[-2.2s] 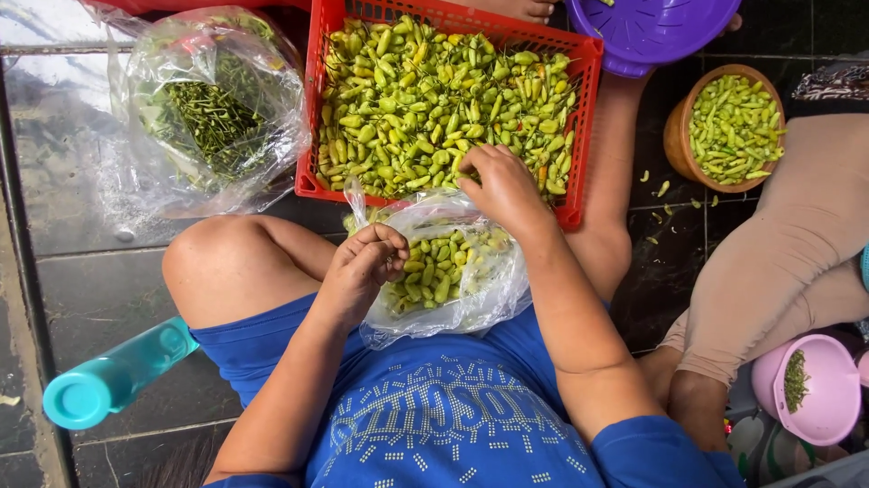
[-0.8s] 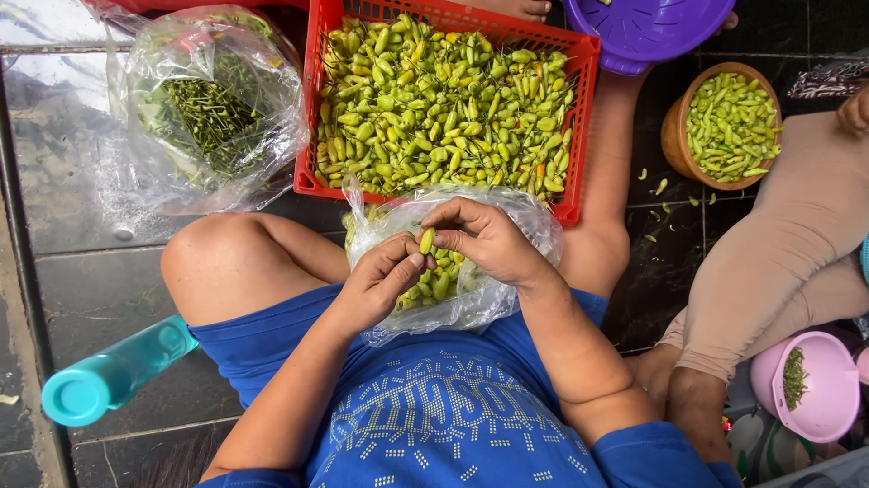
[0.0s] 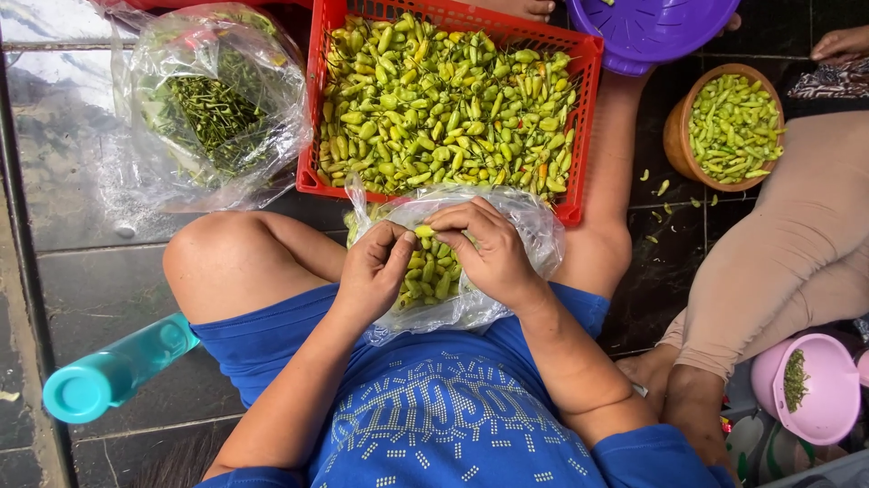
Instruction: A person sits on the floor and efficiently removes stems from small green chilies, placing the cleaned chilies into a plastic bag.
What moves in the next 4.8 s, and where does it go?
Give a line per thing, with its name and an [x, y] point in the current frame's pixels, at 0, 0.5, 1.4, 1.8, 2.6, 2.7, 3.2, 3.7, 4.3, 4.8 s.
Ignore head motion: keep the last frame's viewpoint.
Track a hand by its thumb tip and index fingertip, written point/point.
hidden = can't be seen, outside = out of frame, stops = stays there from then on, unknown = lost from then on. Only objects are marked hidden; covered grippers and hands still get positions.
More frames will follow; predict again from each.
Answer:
left hand: [409, 232]/[417, 245] [377, 238]/[390, 244] [379, 246]/[391, 253] [388, 238]/[404, 244] [426, 248]/[439, 258] [424, 250]/[435, 261] [416, 254]/[420, 259] stops
right hand: [433, 233]/[429, 226] [406, 299]/[400, 285] [435, 169]/[434, 147] [445, 166]/[446, 150] [437, 245]/[431, 228] [434, 246]/[430, 230] [429, 246]/[426, 231] [432, 238]/[427, 231] [430, 240]/[426, 240] [435, 235]/[434, 240]

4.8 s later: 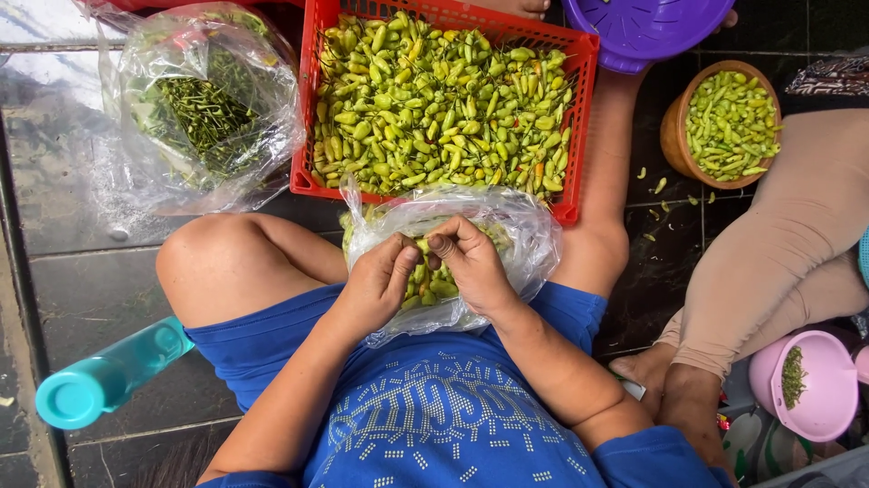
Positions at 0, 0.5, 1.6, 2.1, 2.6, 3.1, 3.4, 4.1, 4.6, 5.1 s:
slender yellow-green chili: hidden hidden hidden hidden hidden [441, 196] [430, 230] [454, 202] hidden hidden
left hand: [411, 249]/[417, 265] [410, 265]/[409, 268] [410, 261]/[409, 281] [398, 250]/[412, 272] [383, 258]/[388, 258] [393, 233]/[409, 232] [424, 244]/[437, 257] [419, 257]/[429, 274] [413, 262]/[418, 268] [397, 226]/[418, 251]
right hand: [429, 235]/[428, 240] [422, 246]/[424, 250] [423, 250]/[424, 255] [431, 250]/[427, 251] [444, 169]/[456, 155] [443, 198]/[434, 186] [436, 221]/[428, 213] [460, 184]/[441, 193] [452, 147]/[460, 137] [454, 189]/[434, 186]

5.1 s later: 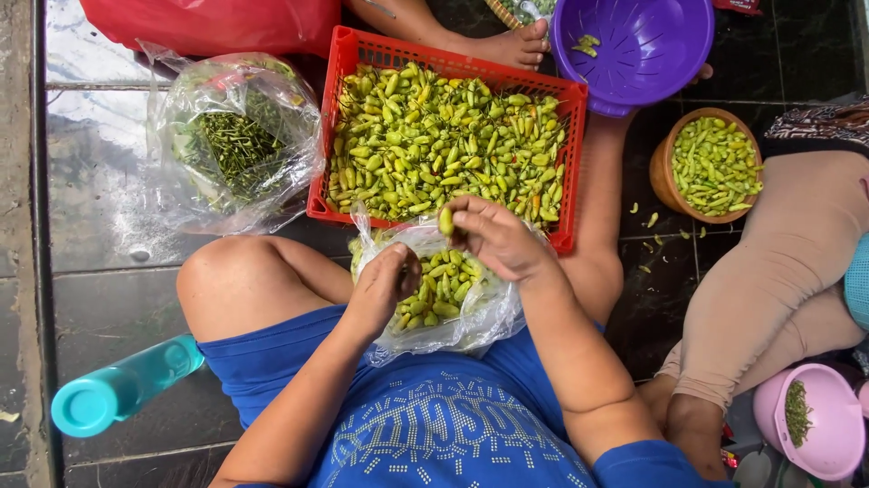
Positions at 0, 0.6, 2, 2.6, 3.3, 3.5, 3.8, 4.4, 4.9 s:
small yellow-green chili: [447, 220] [433, 250] hidden hidden hidden hidden hidden hidden hidden
left hand: [403, 250]/[422, 273] [425, 267]/[435, 280] [375, 272]/[380, 291] [377, 273]/[388, 276] [401, 264]/[398, 293] [259, 186]/[285, 205] [250, 148]/[261, 127] [211, 215]/[215, 201] [267, 228]/[271, 218]
right hand: [456, 216]/[438, 213] [437, 244]/[430, 233] [416, 302]/[415, 298] [416, 313]/[422, 305] [418, 288]/[419, 279] [441, 261]/[437, 249] [438, 172]/[437, 153] [422, 166]/[417, 154] [478, 175]/[472, 153]

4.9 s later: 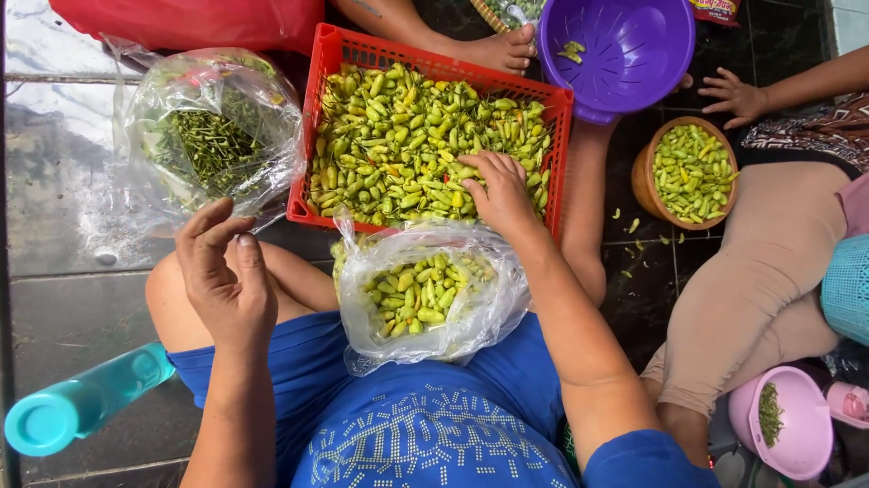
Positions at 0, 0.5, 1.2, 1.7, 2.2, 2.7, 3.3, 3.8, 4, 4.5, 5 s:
small light green chili: hidden [479, 176] [433, 276] [427, 276] hidden hidden hidden hidden hidden hidden hidden
small green chili: hidden hidden hidden hidden hidden [458, 202] [417, 246] [414, 274] [415, 277] [416, 281] hidden
plump yellowish chili: hidden hidden hidden hidden hidden hidden [426, 270] [449, 274] [449, 276] [446, 276] [442, 277]
left hand: [244, 234]/[248, 223] [332, 254]/[342, 246] [419, 287]/[421, 297] [402, 281]/[407, 289] [382, 267]/[394, 266] [391, 259]/[407, 259] [414, 261]/[423, 264] [418, 283]/[412, 301] [415, 289]/[405, 304] [413, 290]/[401, 307] [411, 278]/[415, 300]
right hand: [465, 180]/[459, 159] [476, 184]/[475, 165] [435, 276]/[427, 267] [435, 273]/[423, 267] [453, 206]/[462, 185] [463, 214]/[461, 190] [429, 279]/[420, 251] [420, 275]/[416, 258] [417, 279]/[417, 269] [419, 270]/[418, 280] [442, 276]/[434, 248]

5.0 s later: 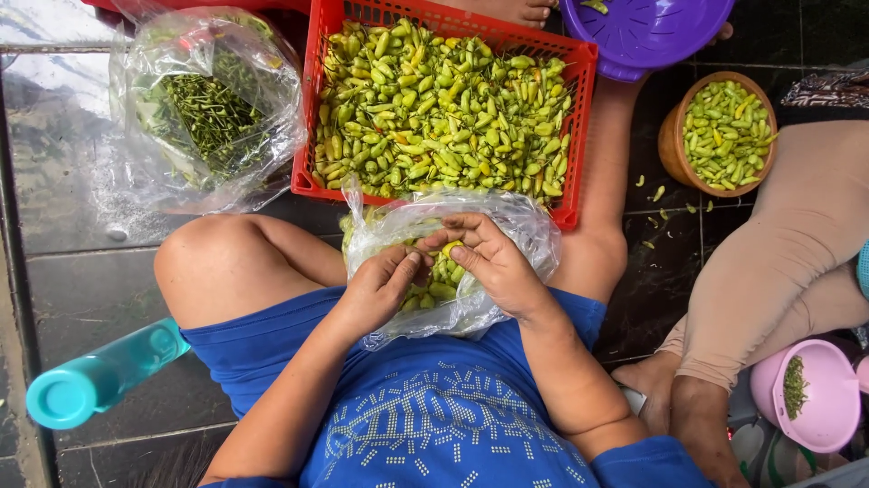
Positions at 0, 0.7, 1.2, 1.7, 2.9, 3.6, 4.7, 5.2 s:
plump yellowish chili: [451, 249] [437, 264] hidden hidden hidden hidden hidden hidden
left hand: [418, 251]/[423, 274] [428, 271]/[419, 298] [394, 258]/[408, 263] [400, 257]/[417, 259] [381, 216]/[383, 249] [389, 228]/[400, 223] [399, 252]/[411, 269] [398, 254]/[417, 263]
right hand: [451, 248]/[443, 219] [440, 254]/[425, 254] [501, 151]/[497, 147] [487, 153]/[498, 142] [457, 241]/[439, 217] [437, 212]/[437, 200] [468, 184]/[465, 179] [455, 154]/[454, 139]

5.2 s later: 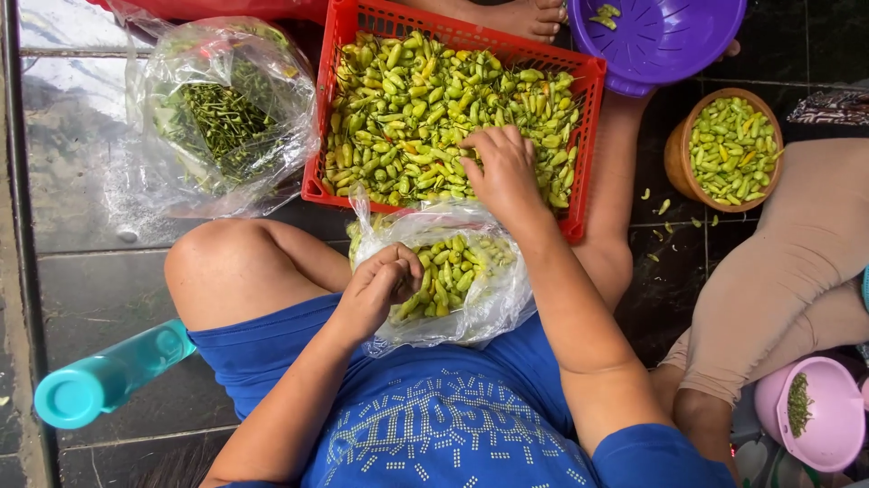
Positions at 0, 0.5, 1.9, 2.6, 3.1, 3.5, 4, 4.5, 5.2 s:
small pale green chili: hidden hidden hidden hidden hidden hidden hidden [449, 233] [435, 278]
left hand: [404, 264]/[424, 273] [425, 256]/[429, 272] [392, 250]/[412, 260] [410, 255]/[418, 268] [414, 244]/[420, 273] [416, 255]/[420, 278] [391, 255]/[407, 264] [416, 254]/[426, 258] [420, 259]/[423, 269]
right hand: [463, 166]/[462, 150] [435, 268]/[433, 257] [476, 183]/[476, 176] [466, 191]/[469, 176] [433, 266]/[430, 259] [436, 267]/[438, 258] [483, 193]/[477, 182] [445, 241]/[448, 231] [437, 280]/[432, 274]

